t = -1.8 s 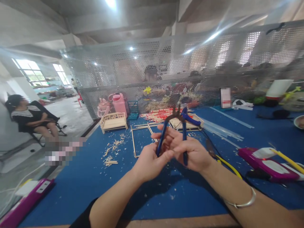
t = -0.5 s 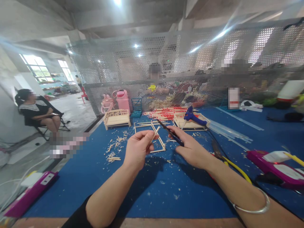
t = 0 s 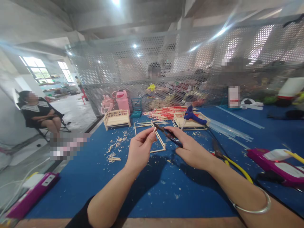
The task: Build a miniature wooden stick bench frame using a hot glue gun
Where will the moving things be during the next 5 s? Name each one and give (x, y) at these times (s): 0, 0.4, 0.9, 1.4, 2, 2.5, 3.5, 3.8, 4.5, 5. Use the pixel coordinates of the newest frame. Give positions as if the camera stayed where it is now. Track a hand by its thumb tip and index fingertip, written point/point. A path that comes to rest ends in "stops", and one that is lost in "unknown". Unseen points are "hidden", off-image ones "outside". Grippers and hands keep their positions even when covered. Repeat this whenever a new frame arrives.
blue-handled cutting pliers: (168, 133) (168, 132) (167, 133) (167, 135) (169, 137) (174, 126) (194, 144) stops
thin wooden stick: (153, 132) (154, 131) (155, 133) (157, 134) (159, 134) (159, 135) (163, 140) (162, 143) (150, 148) (150, 148)
left hand: (158, 131)/(157, 129) (160, 134)/(157, 130) (162, 135)/(156, 132) (162, 136)/(158, 133) (165, 138)/(160, 136) (163, 135)/(159, 141) (162, 142)/(165, 140) (165, 147)/(166, 135) (143, 151)/(143, 142) (143, 151)/(144, 139)
right hand: (176, 148)/(162, 130) (177, 147)/(162, 126) (176, 148)/(162, 129) (173, 144)/(168, 141) (168, 146)/(175, 152) (181, 137)/(175, 126) (182, 136)/(180, 127) (167, 147)/(163, 148) (160, 146)/(160, 148) (160, 146)/(159, 148)

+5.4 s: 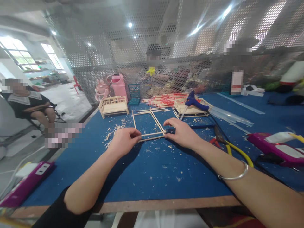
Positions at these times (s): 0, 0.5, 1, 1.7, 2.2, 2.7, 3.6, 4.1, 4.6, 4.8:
thin wooden stick: (152, 134) (152, 134) (152, 136) (151, 137) (152, 139) (152, 139) (152, 140) (154, 138) (177, 149) (176, 149)
scissors with red and yellow handles: (224, 142) (224, 142) (224, 142) (224, 142) (224, 142) (224, 142) (224, 142) (224, 142) (221, 146) (219, 147)
left hand: (142, 137)/(142, 138) (141, 137)/(141, 139) (142, 140)/(139, 141) (141, 140)/(138, 142) (142, 142)/(142, 142) (143, 144)/(143, 141) (144, 142)/(144, 141) (146, 141)/(145, 134) (173, 150)/(172, 157) (177, 149)/(180, 158)
right hand: (165, 134)/(162, 127) (163, 133)/(161, 132) (163, 135)/(164, 136) (162, 137)/(165, 139) (164, 138)/(166, 140) (164, 137)/(166, 140) (171, 142)/(168, 135) (169, 142)/(172, 145) (201, 146)/(203, 149) (215, 149)/(221, 144)

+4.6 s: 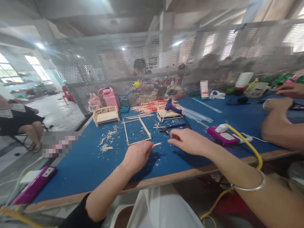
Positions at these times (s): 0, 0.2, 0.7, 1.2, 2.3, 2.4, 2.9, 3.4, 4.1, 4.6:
thin wooden stick: (155, 145) (153, 144) (146, 147) (148, 149) (151, 155) (151, 154) (152, 156) (152, 153) (150, 152) (156, 155)
scissors with red and yellow handles: (189, 140) (188, 142) (190, 141) (214, 141) (178, 166) (179, 166) (179, 167) (181, 162) (159, 139) (185, 135)
left hand: (151, 146)/(152, 151) (152, 144)/(156, 150) (151, 148)/(150, 149) (152, 149)/(152, 150) (156, 156)/(157, 160) (156, 156)/(156, 164) (156, 157)/(157, 166) (156, 155)/(157, 151) (152, 154)/(156, 152) (154, 159)/(160, 153)
right hand: (170, 140)/(173, 143) (184, 143)/(189, 139) (195, 146)/(192, 132) (206, 146)/(200, 134) (167, 173)/(164, 158) (166, 173)/(164, 157) (165, 168)/(164, 161) (169, 163)/(171, 157) (157, 140)/(156, 134) (179, 129)/(178, 127)

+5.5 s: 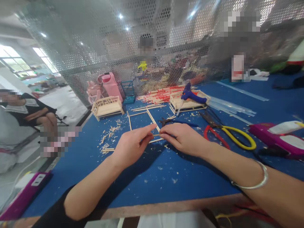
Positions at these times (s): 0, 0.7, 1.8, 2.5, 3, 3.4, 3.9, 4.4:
thin wooden stick: (155, 135) (148, 141) (149, 138) (149, 140) (148, 136) (150, 131) (150, 134) (147, 136)
rectangular wooden stick frame: (143, 125) (143, 125) (143, 125) (143, 125) (144, 127) (146, 119) (142, 122) (142, 120)
left hand: (151, 135)/(156, 126) (137, 148)/(135, 128) (136, 142)/(135, 129) (136, 144)/(137, 131) (135, 142)/(137, 135) (146, 144)/(150, 145) (150, 146)/(154, 148) (153, 144)/(153, 145)
right hand: (161, 135)/(158, 136) (160, 137)/(160, 139) (162, 137)/(165, 137) (162, 137)/(163, 138) (161, 133)/(160, 127) (157, 125)/(157, 118) (149, 126)/(147, 123) (150, 136)/(153, 129)

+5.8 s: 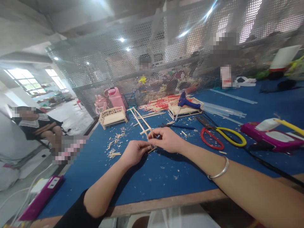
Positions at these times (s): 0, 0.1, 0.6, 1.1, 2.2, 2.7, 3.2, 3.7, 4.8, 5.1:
thin wooden stick: (147, 137) (147, 137) (147, 136) (147, 137) (147, 138) (148, 140) (148, 142) stops
left hand: (152, 146)/(154, 150) (152, 147)/(154, 149) (147, 130)/(145, 127) (147, 133)/(146, 129) (146, 132)/(144, 127) (149, 135)/(142, 126) (152, 136)/(147, 133) (151, 137)/(149, 135) stops
right hand: (150, 142)/(151, 142) (149, 141)/(150, 143) (148, 142)/(150, 145) (148, 142)/(147, 144) (151, 149)/(151, 149) (151, 151)/(153, 150) (154, 132)/(145, 128) (151, 133)/(146, 136) (156, 150)/(153, 150) (152, 152)/(151, 153)

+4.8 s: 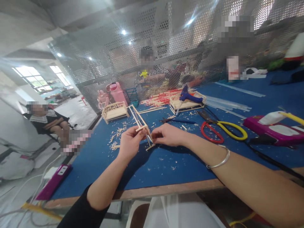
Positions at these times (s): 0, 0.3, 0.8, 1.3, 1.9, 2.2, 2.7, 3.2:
thin wooden stick: (147, 138) (146, 136) (144, 135) (143, 131) (146, 130) stops
rectangular wooden stick frame: (141, 124) (141, 122) (147, 119) stops
left hand: (150, 129)/(147, 130) (150, 130)/(147, 130) (145, 127)/(142, 129) (148, 137)/(149, 138) stops

